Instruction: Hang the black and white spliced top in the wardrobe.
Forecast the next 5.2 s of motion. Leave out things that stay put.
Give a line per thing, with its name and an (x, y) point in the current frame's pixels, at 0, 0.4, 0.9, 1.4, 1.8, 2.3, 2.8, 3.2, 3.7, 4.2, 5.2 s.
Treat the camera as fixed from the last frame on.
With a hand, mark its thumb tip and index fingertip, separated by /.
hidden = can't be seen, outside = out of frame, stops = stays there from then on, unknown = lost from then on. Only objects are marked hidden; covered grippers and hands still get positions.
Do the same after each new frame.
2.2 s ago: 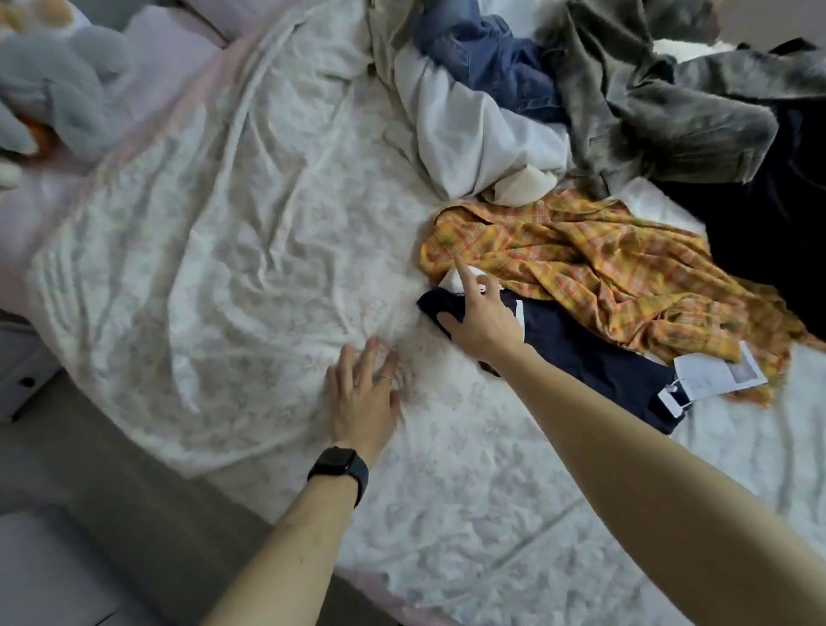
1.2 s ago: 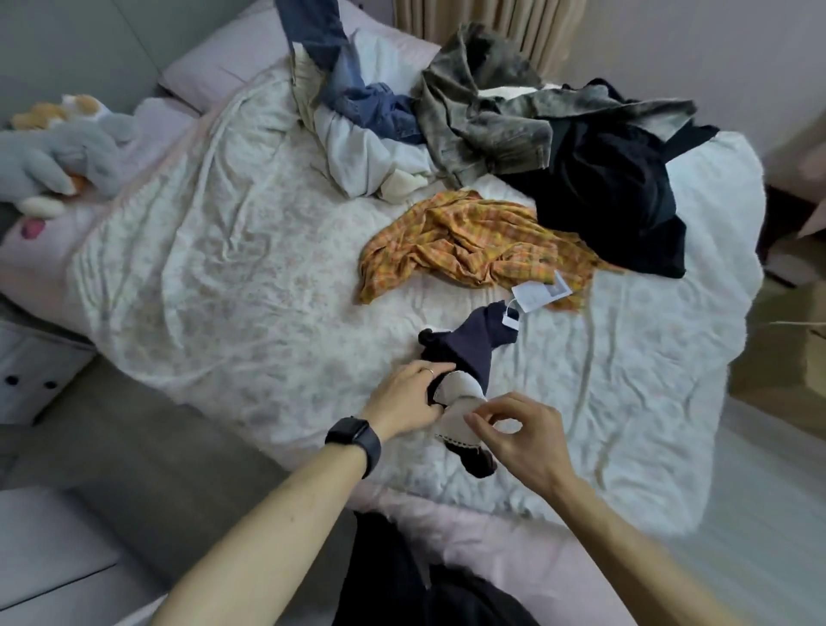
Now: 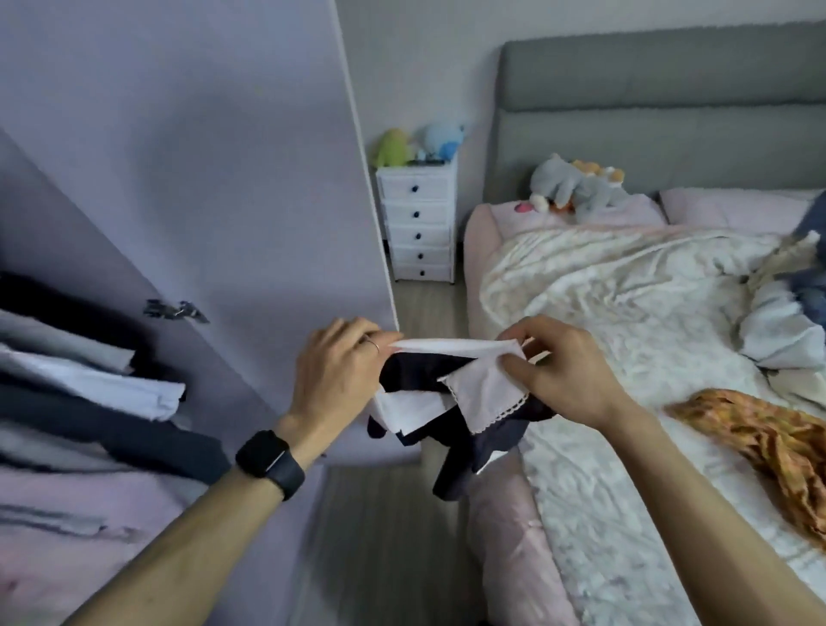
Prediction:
black top with white collar: (458, 413) (304, 423) (207, 435) (266, 408) (246, 409) (129, 545) outside outside outside outside outside
left hand: (380, 345)/(390, 333) (227, 371)/(237, 353) (134, 360)/(138, 362) (200, 408)/(172, 393) (194, 417)/(166, 405) (0, 612)/(45, 532) outside outside outside outside outside
right hand: (508, 362)/(506, 354) (367, 341)/(362, 335) (243, 323)/(246, 322) (226, 325)/(223, 328) (221, 314)/(216, 321) (233, 383)/(228, 393) outside outside outside (33, 615)/(52, 590) outside

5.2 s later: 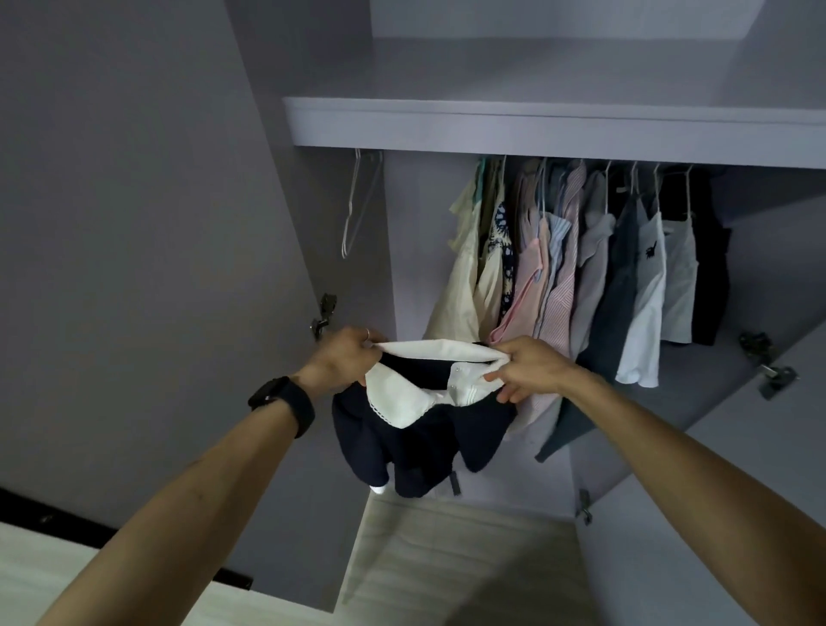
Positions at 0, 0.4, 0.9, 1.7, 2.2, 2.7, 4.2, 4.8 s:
black top with white collar: (423, 416) (454, 406) (429, 396) (330, 400) (307, 408) (305, 416) (467, 458) (499, 366)
white wire hanger: (360, 201) (360, 201) (360, 201) (360, 201) (361, 198) (391, 174) (531, 337) (506, 265)
left hand: (369, 349)/(390, 348) (400, 352)/(397, 355) (370, 330)/(351, 334) (262, 332)/(267, 314) (261, 309)/(259, 308) (257, 317)/(257, 317) (450, 390)/(442, 393) (478, 245)/(473, 261)
right hand: (493, 377)/(481, 361) (509, 354)/(506, 350) (489, 360)/(491, 357) (376, 311)/(372, 292) (345, 243)/(357, 241) (382, 192)/(391, 208) (591, 310)/(587, 332) (564, 255)/(554, 253)

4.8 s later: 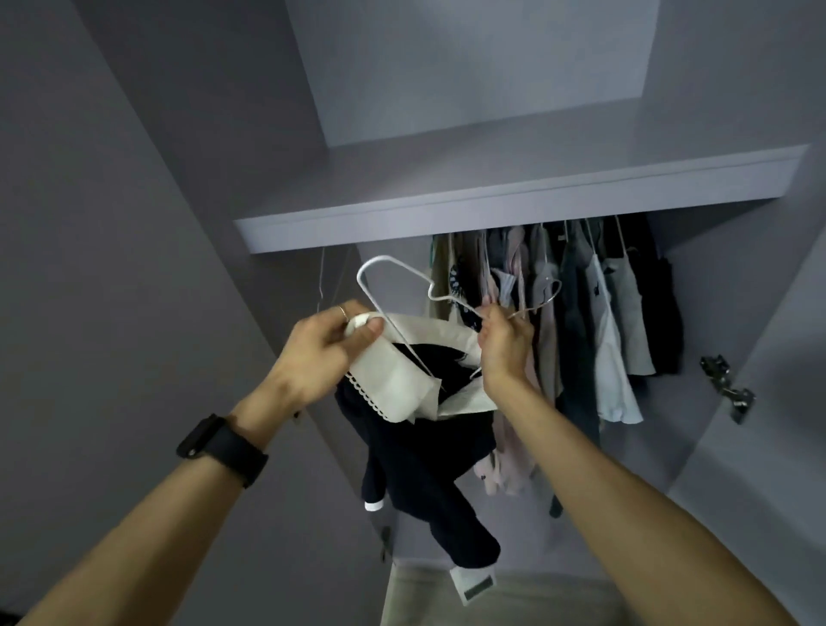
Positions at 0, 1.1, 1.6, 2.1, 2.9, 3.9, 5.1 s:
black top with white collar: (416, 426) (381, 358) (416, 342) (415, 361) (420, 379) (455, 398) (437, 426)
white wire hanger: (445, 323) (416, 279) (428, 268) (449, 275) (432, 301) (422, 319) (442, 364)
left hand: (381, 320)/(381, 334) (250, 244)/(279, 232) (280, 241)/(290, 235) (339, 219)/(334, 236) (281, 250)/(281, 254) (384, 250)/(362, 263) (317, 357)/(293, 349)
right hand: (483, 310)/(468, 311) (463, 250)/(464, 285) (463, 239)/(467, 273) (477, 255)/(497, 294) (433, 279)/(434, 317) (401, 323)/(425, 334) (434, 343)/(442, 364)

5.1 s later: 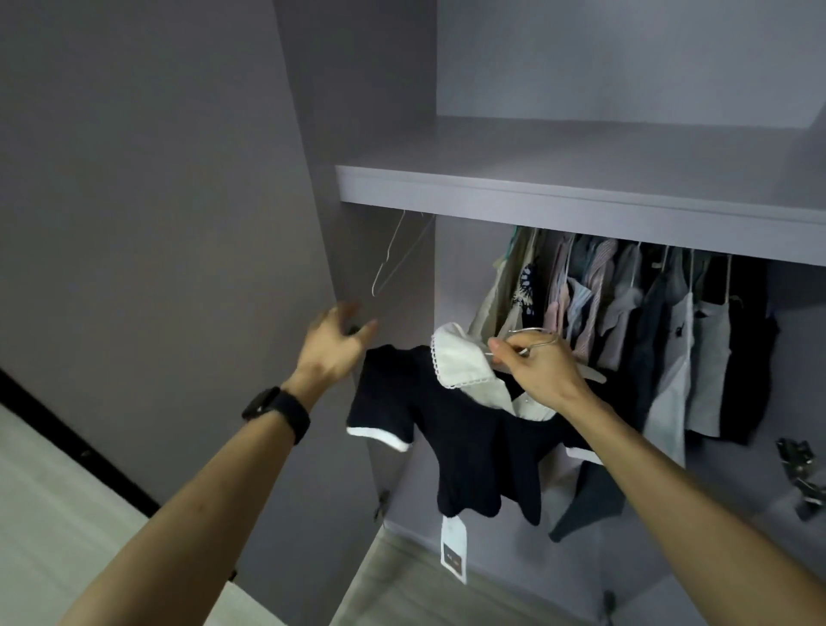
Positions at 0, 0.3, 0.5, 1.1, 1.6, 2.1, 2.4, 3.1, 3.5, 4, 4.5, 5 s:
black top with white collar: (471, 419) (458, 429) (465, 438) (414, 483) (414, 411) (438, 421) (430, 446) (443, 428) (456, 430) (448, 446) (456, 456) (447, 458)
white wire hanger: (497, 361) (468, 364) (470, 363) (443, 388) (425, 357) (422, 362) (438, 380) (455, 370) (459, 367) (455, 381) (454, 396) (441, 387)
left hand: (377, 319)/(357, 305) (445, 363)/(447, 345) (465, 365)/(443, 370) (462, 396)/(445, 402) (435, 330)/(430, 348) (419, 337)/(421, 351) (431, 357)/(434, 372) (443, 341)/(451, 354) (447, 340)/(448, 353) (442, 354)/(442, 367) (447, 372)/(447, 385) (453, 361)/(445, 364)
right hand: (492, 339)/(494, 362) (472, 347)/(469, 361) (469, 364)/(455, 362) (477, 392)/(469, 393) (517, 353)/(511, 341) (552, 342)/(545, 344) (504, 361)/(499, 359) (523, 361)/(519, 343) (533, 390)/(527, 384) (571, 390)/(565, 377) (517, 407)/(515, 425) (498, 423)/(506, 426)

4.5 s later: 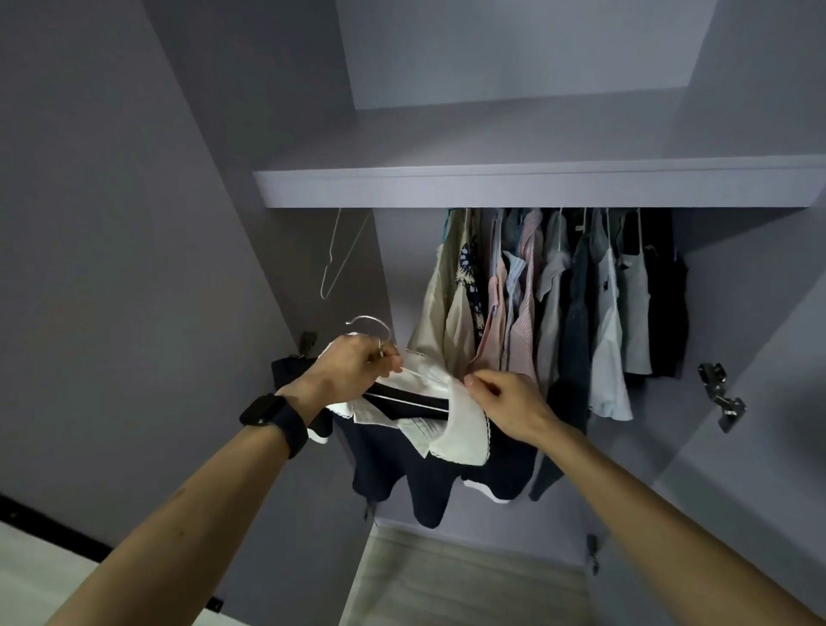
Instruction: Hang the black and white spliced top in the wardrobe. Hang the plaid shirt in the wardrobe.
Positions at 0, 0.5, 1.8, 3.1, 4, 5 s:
black top with white collar: (416, 436) (402, 441) (375, 342) (404, 286) stops
white wire hanger: (391, 377) (379, 371) (370, 266) (404, 212) hidden hidden
left hand: (397, 358)/(398, 370) (400, 347)/(393, 351) (287, 322)/(270, 281) (317, 366)/(311, 326) (541, 454)/(560, 422) unknown
right hand: (467, 379)/(468, 397) (451, 398)/(459, 399) (400, 285)/(397, 289) (439, 400)/(432, 384) (617, 513)/(621, 500) unknown

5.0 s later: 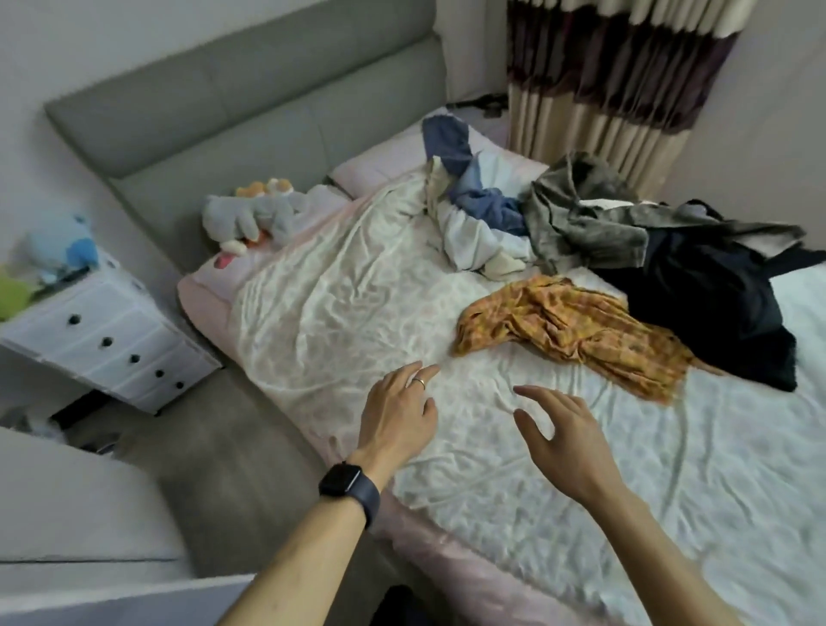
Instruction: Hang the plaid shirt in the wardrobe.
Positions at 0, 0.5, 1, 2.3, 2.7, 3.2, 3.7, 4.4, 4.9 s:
orange plaid shirt: (574, 329) (574, 329) (572, 321) (669, 373) outside hidden hidden hidden hidden
left hand: (428, 395)/(434, 359) (421, 300)/(429, 281) (427, 326)/(433, 308) (569, 197)/(511, 222) unknown
right hand: (517, 416)/(514, 392) (480, 300)/(481, 291) (466, 307)/(488, 318) (747, 216)/(741, 200) (330, 548)/(328, 460) outside unknown

